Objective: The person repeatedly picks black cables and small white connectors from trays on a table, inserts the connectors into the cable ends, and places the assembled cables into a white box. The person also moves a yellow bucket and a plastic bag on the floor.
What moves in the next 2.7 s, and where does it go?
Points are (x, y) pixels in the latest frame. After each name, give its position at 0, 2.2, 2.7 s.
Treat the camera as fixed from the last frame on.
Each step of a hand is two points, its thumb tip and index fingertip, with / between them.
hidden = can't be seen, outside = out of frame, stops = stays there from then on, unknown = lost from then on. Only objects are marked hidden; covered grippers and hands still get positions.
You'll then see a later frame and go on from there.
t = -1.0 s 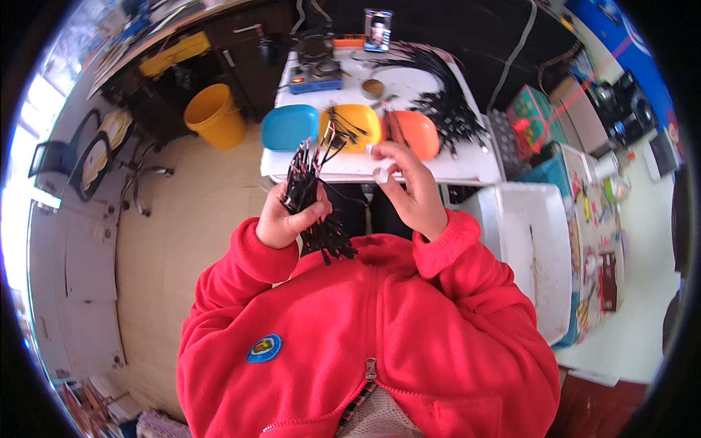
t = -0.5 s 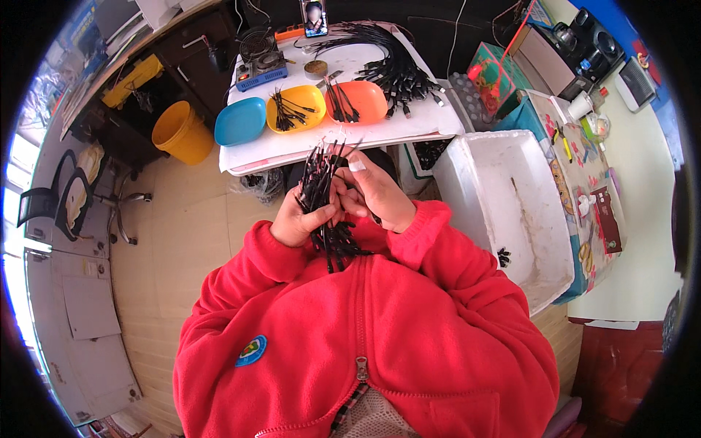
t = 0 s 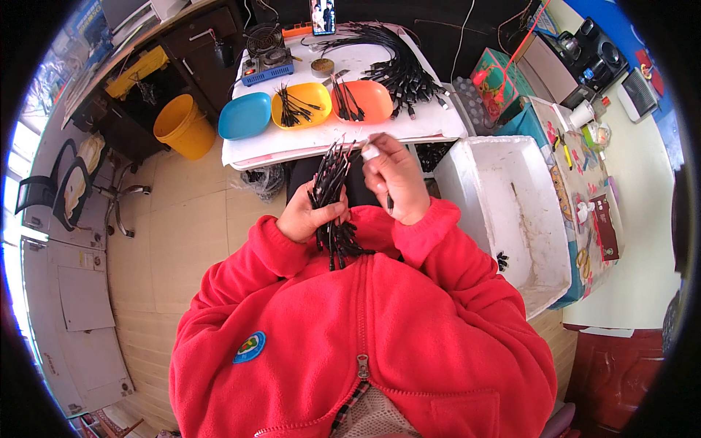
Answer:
bundle of black cables: (332, 204) (347, 204) (290, 132)
single short black cable: (380, 175) (403, 193) (385, 106)
left hand: (346, 208)/(339, 204) (359, 199)/(356, 185) (296, 121)/(296, 117)
right hand: (371, 149)/(366, 144) (401, 191)/(400, 181) (377, 95)/(379, 111)

